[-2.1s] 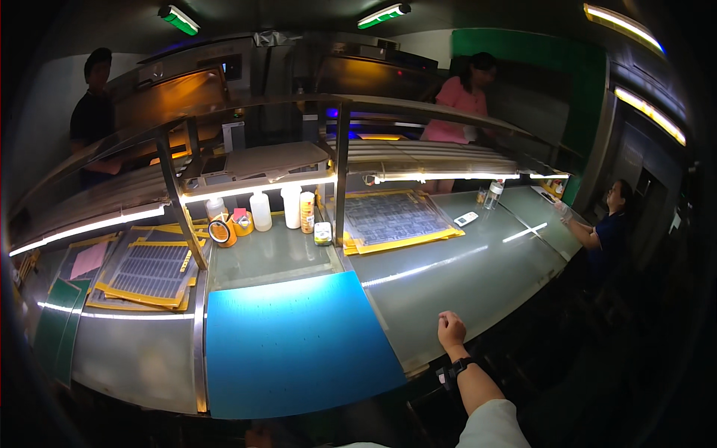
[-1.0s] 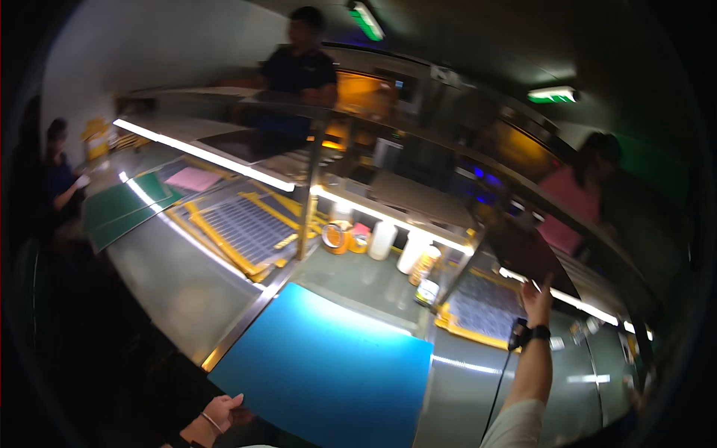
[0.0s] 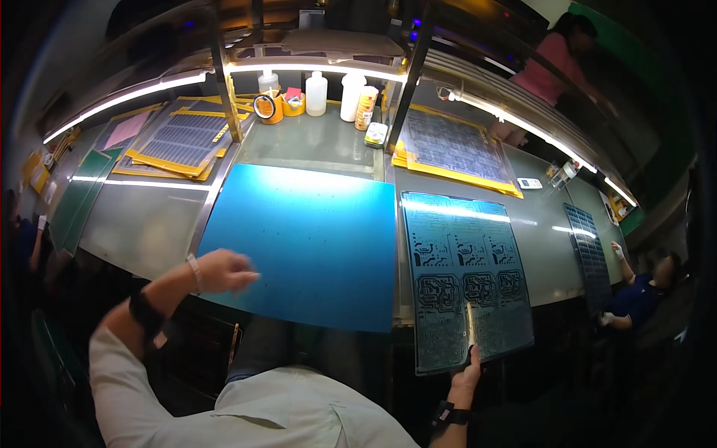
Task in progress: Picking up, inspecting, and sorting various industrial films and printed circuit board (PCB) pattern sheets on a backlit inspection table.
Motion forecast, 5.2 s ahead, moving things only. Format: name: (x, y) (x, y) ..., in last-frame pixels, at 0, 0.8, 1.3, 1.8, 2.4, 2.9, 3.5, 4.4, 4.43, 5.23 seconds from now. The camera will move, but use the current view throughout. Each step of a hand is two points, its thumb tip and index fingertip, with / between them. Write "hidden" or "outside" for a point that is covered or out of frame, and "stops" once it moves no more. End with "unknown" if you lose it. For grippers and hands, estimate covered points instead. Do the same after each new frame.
clear film with circuit pattern: (465, 278) (467, 270) (479, 253) (440, 253) (319, 260) (296, 244) (294, 248) (291, 241) (290, 241) (291, 262)
left hand: (256, 279)/(250, 286) (430, 285)/(428, 256) (426, 322)/(438, 279) (355, 233)/(380, 245) (230, 255)/(235, 254) (194, 284)/(195, 279) (192, 291)/(190, 282) (195, 295)/(189, 288) (196, 295)/(189, 287) (231, 219)/(230, 200)
right hand: (481, 345)/(473, 339) (427, 362)/(434, 357) (555, 272)/(548, 273) (558, 353)/(556, 340) (424, 360)/(426, 355) (401, 322)/(406, 322) (395, 329)/(401, 332) (404, 329)/(407, 331) (405, 329)/(408, 331) (393, 226)/(394, 208)

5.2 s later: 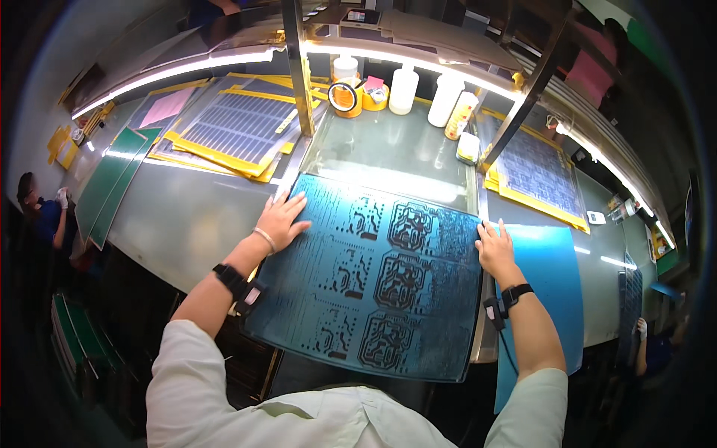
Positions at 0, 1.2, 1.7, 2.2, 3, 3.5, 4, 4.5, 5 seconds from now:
blue coated panel: (367, 274) (367, 274) (381, 236) (374, 269) stops
blue coated panel: (543, 302) (543, 302) (543, 302) (543, 302) (606, 315) (532, 314) (523, 299) (533, 293) (533, 293)
clear film with circuit pattern: (367, 274) (377, 288) hidden hidden hidden hidden hidden hidden hidden
clear film with circuit pattern: hidden hidden hidden hidden hidden (526, 305) (542, 296) (546, 276) (421, 274)
left hand: (304, 225)/(302, 202) (263, 327)/(247, 304) (84, 201)/(118, 187) (322, 314)/(317, 267) (407, 297)/(413, 272) (476, 309)/(499, 323) (489, 317)/(490, 324) (467, 288)/(471, 303) (322, 251)/(322, 251)
right hand: (477, 247)/(480, 228) (476, 359)/(471, 338) (538, 283)/(535, 268) (485, 249)/(482, 249) (595, 383)/(594, 377) (466, 390)/(481, 373) (574, 349)/(571, 351) (585, 401)/(588, 394) (480, 384)/(482, 383)

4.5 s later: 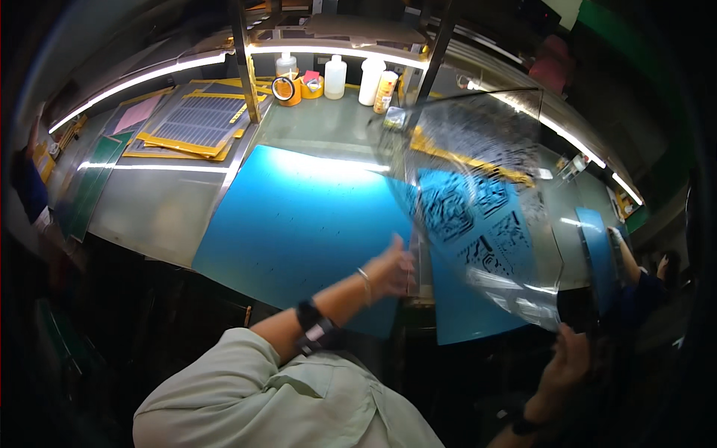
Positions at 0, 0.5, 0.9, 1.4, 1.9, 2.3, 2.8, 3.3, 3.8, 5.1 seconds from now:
blue coated panel: (308, 235) (308, 235) (308, 235) (308, 235) (308, 235) (308, 235) (308, 235) (308, 235) (308, 235) (426, 160)
clear film with circuit pattern: (476, 213) (358, 233) (311, 238) (314, 237) (313, 238) (308, 235) (304, 240) (304, 243) (309, 241) (427, 162)
left hand: (399, 236)/(412, 259) (262, 211)/(263, 213) (192, 252)/(197, 253) (191, 253)/(194, 251) (201, 262)/(200, 258) (203, 275)/(199, 269) (195, 282)/(187, 261) (245, 188)/(241, 170) (259, 166)/(254, 153) (185, 182)/(221, 170)
right hand: (557, 338)/(558, 330) (435, 341)/(438, 339) (397, 335)/(400, 340) (395, 336)/(399, 340) (413, 327)/(416, 331) (416, 327)/(418, 332) (409, 309)/(408, 282) (421, 204)/(414, 187) (424, 223)/(417, 202) (528, 330)/(522, 298)

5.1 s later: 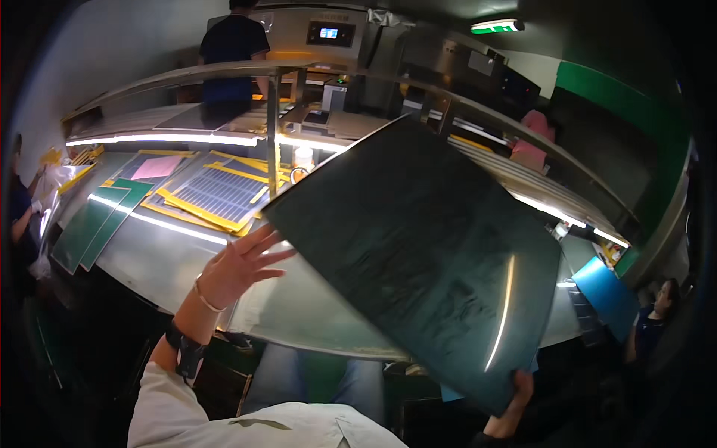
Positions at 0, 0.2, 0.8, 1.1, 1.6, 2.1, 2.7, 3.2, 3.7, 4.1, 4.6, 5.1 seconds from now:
blue coated panel: (426, 252) (547, 163) hidden hidden hidden hidden hidden hidden hidden hidden hidden hidden
blue coated panel: (450, 392) (450, 392) (450, 392) (478, 311) (454, 334) (559, 377) (525, 437) (507, 428) (506, 430) (506, 430) (509, 425) hidden
clear film with circuit pattern: (426, 252) (547, 164) hidden hidden hidden hidden hidden hidden hidden hidden hidden hidden
left hand: (231, 255)/(263, 250) (348, 326)/(367, 317) (370, 362)/(377, 364) (387, 384)/(385, 396) (337, 375)/(333, 390) (334, 393)/(333, 397) (314, 384)/(311, 388) (293, 377)/(288, 379) (295, 378)/(290, 379) stops
right hand: (515, 371)/(507, 350) (575, 284)/(590, 267) (538, 200)/(531, 205) (525, 357)/(531, 365) (476, 382)/(470, 378) (553, 447)/(549, 446) outside (464, 445)/(464, 447) (464, 445)/(463, 447) (461, 442)/(460, 446) (465, 438)/(464, 440) (471, 422)/(472, 428)

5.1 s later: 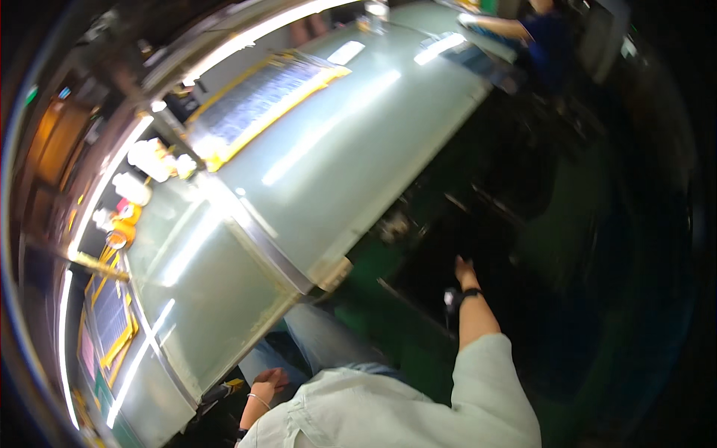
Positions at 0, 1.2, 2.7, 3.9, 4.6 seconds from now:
black copper-edged panel: hidden (59, 278) (171, 360) (146, 442) (146, 442)
black copper-edged panel: hidden hidden outside outside (180, 347)
clear film with rows of small marks: hidden (59, 278) (171, 360) (146, 442) (146, 442)
left hand: (275, 369)/(280, 369) (188, 400)/(177, 406) (283, 425)/(287, 425) outside (149, 402)/(163, 391)
right hand: (461, 255)/(470, 257) (66, 291)/(64, 288) (200, 411)/(183, 408) (212, 438)/(216, 444) (222, 331)/(222, 317)

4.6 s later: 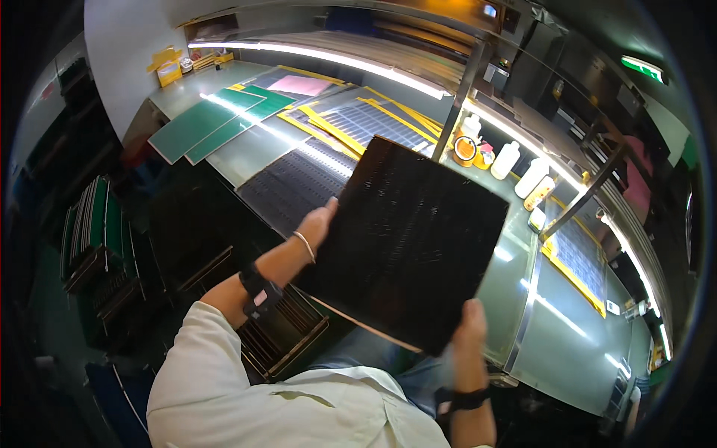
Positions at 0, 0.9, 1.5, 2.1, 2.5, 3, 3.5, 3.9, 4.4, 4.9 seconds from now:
black copper-edged panel: (294, 190) (294, 190) (299, 208) (306, 216) (314, 209) stops
black copper-edged panel: (403, 241) (447, 290) stops
clear film with rows of small marks: (294, 190) (294, 190) (290, 207) (297, 144) (412, 277) (476, 287) (474, 287) (476, 286) (474, 286) (461, 278)
left hand: (333, 199)/(347, 217) (351, 306)/(357, 310) (292, 249)/(308, 264) (284, 232)/(266, 235) (308, 244)/(349, 264) (363, 284)/(363, 281) (363, 276)/(361, 271) (362, 272)/(361, 273) (358, 275)/(359, 274) (367, 286)/(368, 281)
right hand: (464, 305)/(465, 297) (480, 271)/(477, 259) (330, 275)/(327, 267) (458, 212)/(455, 206) (456, 376)/(460, 367) (467, 387)/(465, 388) (465, 383)/(465, 387) (469, 383)/(467, 387) (467, 383)/(466, 387) (481, 383)/(481, 386)

